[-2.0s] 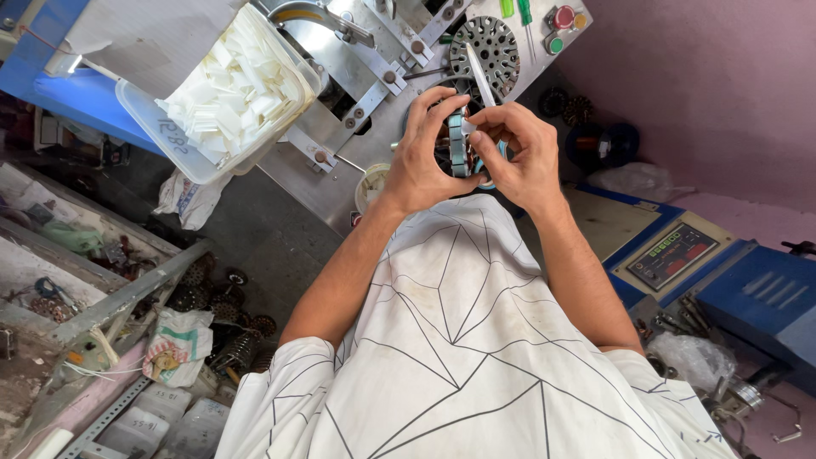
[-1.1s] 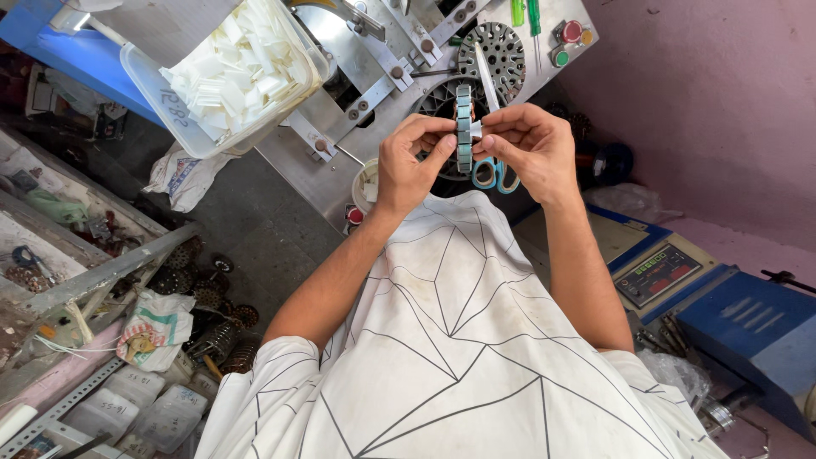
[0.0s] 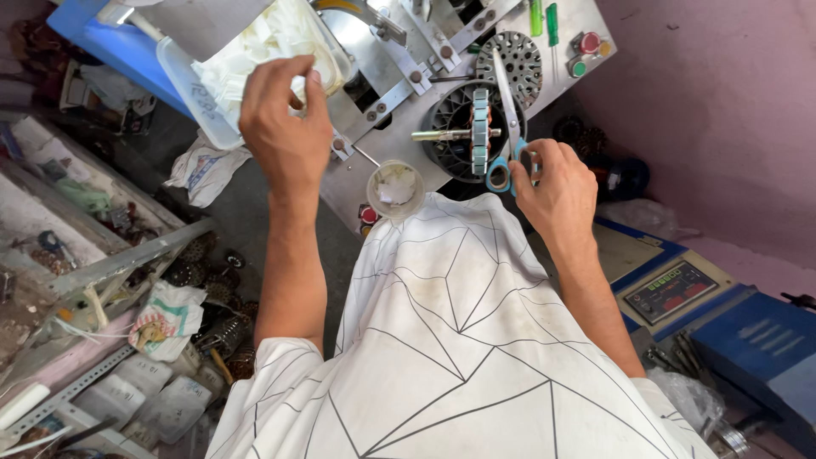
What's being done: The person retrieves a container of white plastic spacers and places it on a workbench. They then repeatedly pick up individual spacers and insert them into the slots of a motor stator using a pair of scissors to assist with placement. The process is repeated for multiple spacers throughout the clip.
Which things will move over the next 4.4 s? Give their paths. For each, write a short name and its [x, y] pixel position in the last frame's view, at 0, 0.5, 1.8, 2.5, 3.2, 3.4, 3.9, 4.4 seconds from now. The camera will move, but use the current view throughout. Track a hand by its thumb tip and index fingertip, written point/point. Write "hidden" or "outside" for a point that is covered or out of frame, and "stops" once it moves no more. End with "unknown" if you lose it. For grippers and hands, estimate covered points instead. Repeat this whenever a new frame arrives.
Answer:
blue-handled scissors: [513, 128] [518, 135] [478, 185] [482, 174] [490, 166] [494, 157] [514, 126] [507, 113]
white plastic spacer: hidden hidden [443, 85] [447, 85] [441, 89] [439, 87] [466, 109] [494, 142]
left hand: [316, 78]/[312, 65] [293, 70]/[268, 52] [448, 89]/[442, 71] [454, 92]/[448, 75] [453, 95]/[447, 79] [448, 91]/[441, 73] [457, 111]/[467, 93] [480, 136]/[486, 122]
right hand: [511, 163]/[529, 151] [500, 182]/[529, 160] [463, 235]/[467, 210] [467, 230]/[473, 208] [480, 228]/[487, 205] [487, 221]/[494, 199] [499, 167]/[528, 151] [495, 156]/[494, 149]

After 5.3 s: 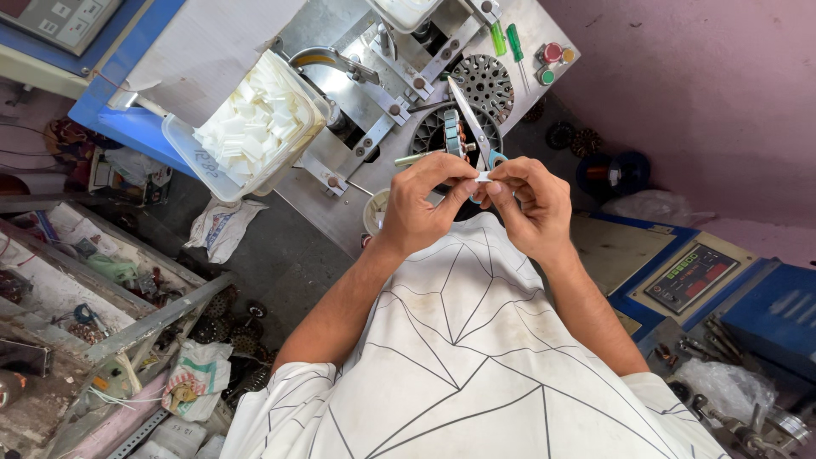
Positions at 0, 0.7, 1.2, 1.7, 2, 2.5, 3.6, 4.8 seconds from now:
blue-handled scissors: [481, 138] [481, 138] [481, 138] [481, 138] [481, 138] [481, 138] [482, 143] [448, 180]
white plastic spacer: [483, 177] [477, 162] [470, 133] [464, 137] [460, 139] [459, 145] hidden hidden
left hand: [476, 183]/[473, 174] [469, 177]/[469, 163] [481, 181]/[459, 105] [464, 166]/[448, 108] [442, 148]/[442, 139] [441, 145]/[443, 141] [289, 117]/[273, 110] [414, 116]/[409, 98]
right hand: [492, 182]/[494, 175] [485, 171]/[485, 155] [474, 138]/[474, 128] [467, 137]/[468, 130] [471, 138]/[471, 131] [462, 144]/[463, 140] [479, 192]/[498, 168] [445, 244]/[453, 233]

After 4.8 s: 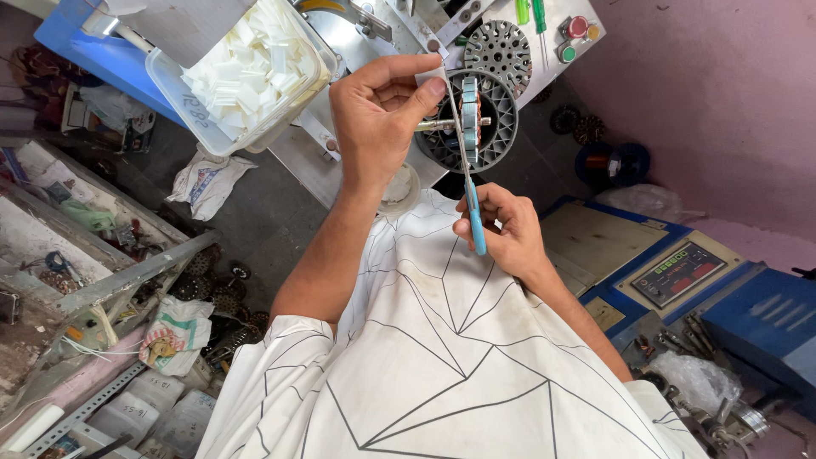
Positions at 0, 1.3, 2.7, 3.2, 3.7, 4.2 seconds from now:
blue-handled scissors: [463, 156] [481, 157] [498, 114] stops
white plastic spacer: [431, 77] [443, 75] [499, 158] [503, 161] [497, 154] [495, 99]
left hand: [439, 80]/[435, 59] [450, 80]/[444, 58] [487, 148]/[487, 132] [494, 170]/[492, 161] [487, 163]/[491, 154] [499, 152]/[484, 65]
right hand: [454, 224]/[463, 213] [473, 215]/[482, 206] [510, 158]/[510, 157] [506, 167]/[510, 162] [499, 160]/[503, 145] [499, 108]/[505, 95]

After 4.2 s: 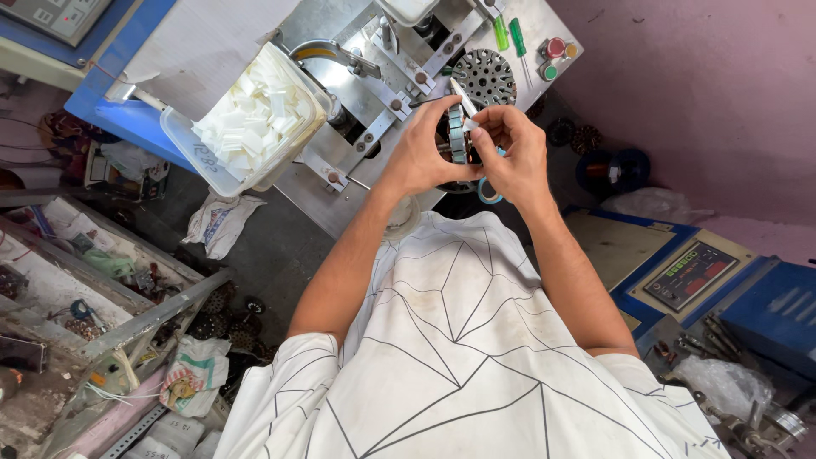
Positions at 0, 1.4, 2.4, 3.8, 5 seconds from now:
motor stator with shaft: [458, 139] [447, 139] [425, 142] stops
white plastic spacer: [471, 125] [456, 139] hidden hidden hidden
clear plastic container of spacers: [245, 119] [245, 119] [245, 119] [242, 247] [214, 312]
left hand: [480, 173]/[457, 95] [437, 144]/[439, 137] [229, 198]/[222, 200] [168, 314]/[152, 244] [87, 319]/[120, 288]
right hand: [475, 132]/[479, 120] [459, 143]/[462, 133] [546, 352]/[533, 350] [301, 277]/[292, 210] [205, 256]/[192, 272]

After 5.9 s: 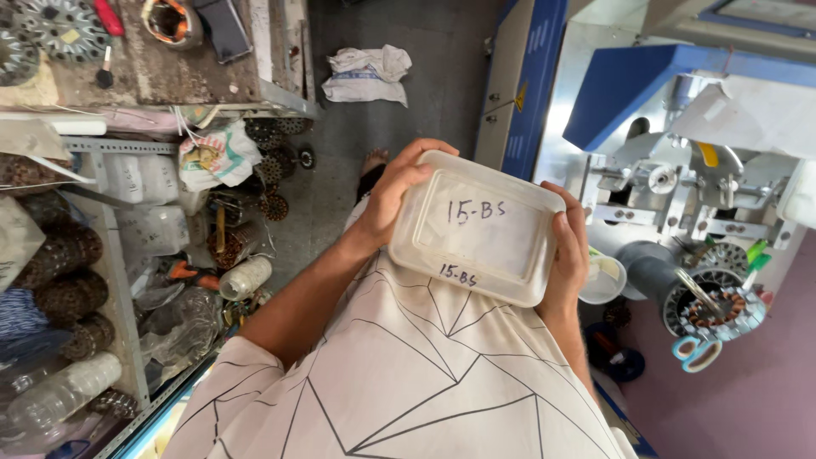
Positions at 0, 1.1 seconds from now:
clear plastic container of spacers: [473, 235] [432, 163]
plastic lid marked 15-BS: [477, 222] [409, 140]
left hand: [425, 168]/[455, 155] [322, 95]/[367, 69]
right hand: [560, 213]/[549, 185] [492, 104]/[495, 81]

